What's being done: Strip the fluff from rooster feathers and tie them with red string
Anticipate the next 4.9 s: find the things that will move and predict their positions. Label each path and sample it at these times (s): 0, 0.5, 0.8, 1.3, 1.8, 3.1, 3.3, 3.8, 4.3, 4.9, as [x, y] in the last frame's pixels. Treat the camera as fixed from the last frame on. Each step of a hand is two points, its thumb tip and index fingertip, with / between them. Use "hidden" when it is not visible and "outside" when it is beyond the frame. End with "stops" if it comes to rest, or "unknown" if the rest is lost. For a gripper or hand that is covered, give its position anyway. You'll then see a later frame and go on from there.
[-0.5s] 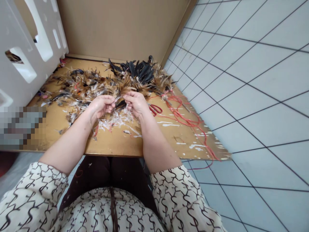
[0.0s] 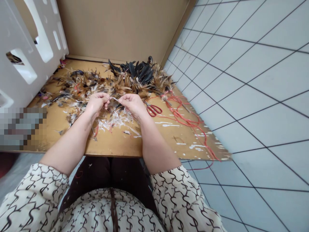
bunch of brown rooster feathers: [114, 92] [118, 103] [127, 104] [113, 106] [128, 96] [115, 93] [113, 94] [116, 91] [116, 93] [118, 102]
left hand: [110, 97]/[110, 98] [113, 105]/[114, 108] [120, 105]/[118, 107] [110, 102]/[112, 105] [119, 102]/[117, 103] [112, 99]/[111, 99] [112, 100]/[111, 100] [114, 101]/[114, 101] [117, 103]/[114, 103] [120, 104]/[115, 106]
right hand: [117, 100]/[120, 102] [118, 101]/[118, 102] [120, 100]/[121, 101] [114, 103]/[114, 106] [117, 101]/[119, 103] [109, 101]/[112, 106] [109, 103]/[110, 108] [114, 95]/[115, 101] [115, 95]/[115, 100] [116, 95]/[118, 101]

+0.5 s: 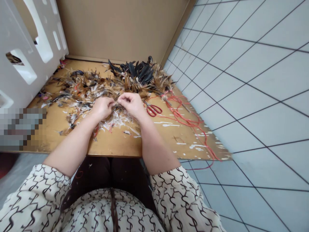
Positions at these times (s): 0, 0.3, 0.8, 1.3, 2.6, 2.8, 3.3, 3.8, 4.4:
bunch of brown rooster feathers: [117, 103] [127, 104] [113, 106] [128, 95] [114, 93] [113, 94] [116, 91] [115, 93] [118, 102]
left hand: [113, 105]/[114, 108] [120, 105]/[118, 107] [110, 102]/[112, 105] [119, 102]/[116, 103] [112, 99]/[111, 99] [111, 100]/[111, 100] [114, 101]/[113, 101] [116, 103]/[114, 103] [120, 104]/[115, 106]
right hand: [118, 101]/[118, 102] [120, 100]/[121, 101] [114, 103]/[113, 106] [117, 101]/[119, 103] [109, 101]/[111, 106] [109, 103]/[109, 108] [114, 95]/[115, 101] [115, 95]/[115, 100] [116, 95]/[118, 101]

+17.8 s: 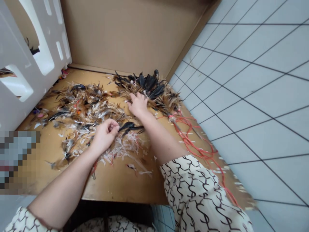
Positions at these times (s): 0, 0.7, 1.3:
bunch of brown rooster feathers: [129, 89] [129, 97] [129, 97]
left hand: [118, 127]/[118, 127] [106, 124]/[105, 123] [108, 127]/[108, 126]
right hand: [129, 102]/[129, 96] [128, 120]/[124, 118] [128, 125]/[126, 125]

